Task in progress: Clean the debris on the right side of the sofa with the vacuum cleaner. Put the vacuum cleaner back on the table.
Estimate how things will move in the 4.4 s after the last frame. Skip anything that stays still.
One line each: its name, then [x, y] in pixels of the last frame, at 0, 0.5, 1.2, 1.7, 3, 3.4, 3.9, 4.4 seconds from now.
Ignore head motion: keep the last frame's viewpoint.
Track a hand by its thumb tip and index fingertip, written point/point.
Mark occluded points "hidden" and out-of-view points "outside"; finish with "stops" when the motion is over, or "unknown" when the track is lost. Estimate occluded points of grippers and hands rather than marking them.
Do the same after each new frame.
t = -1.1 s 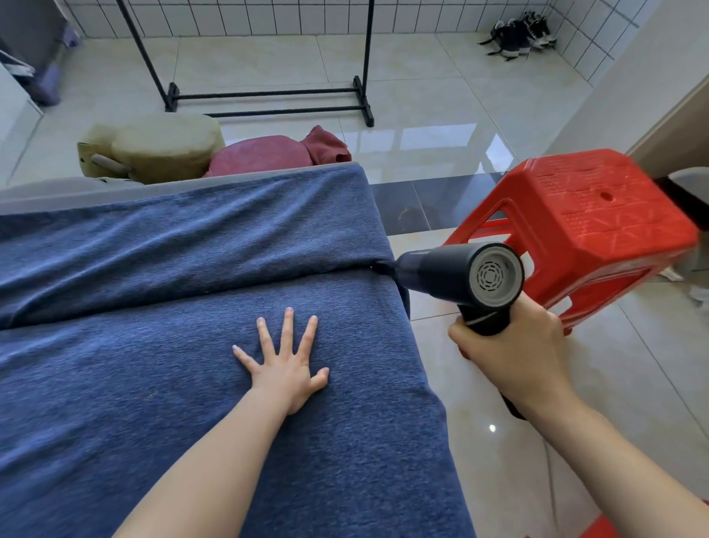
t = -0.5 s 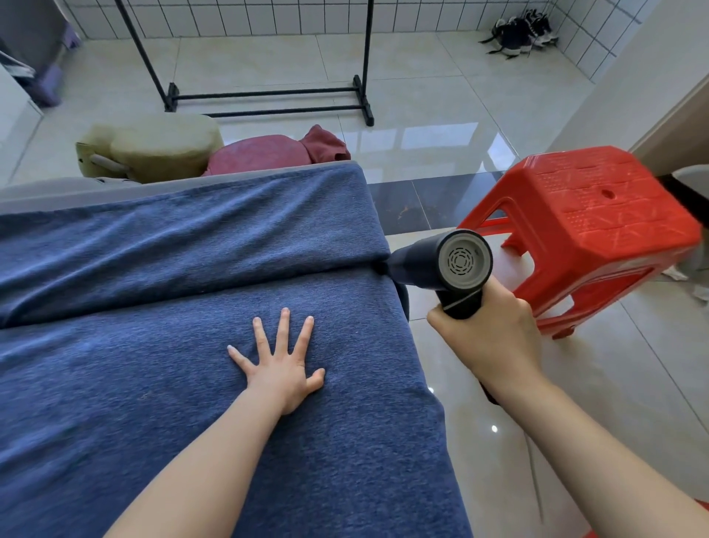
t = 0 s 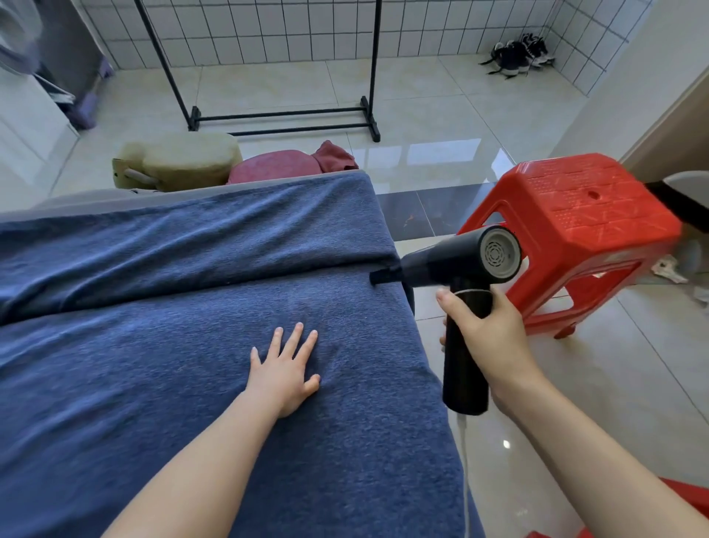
black handheld vacuum cleaner: [466, 277] [464, 319] hidden hidden hidden hidden hidden hidden
left hand: [319, 373]/[313, 329] [269, 454]/[273, 413] unknown
right hand: [437, 294]/[452, 301] [484, 345]/[437, 358] unknown

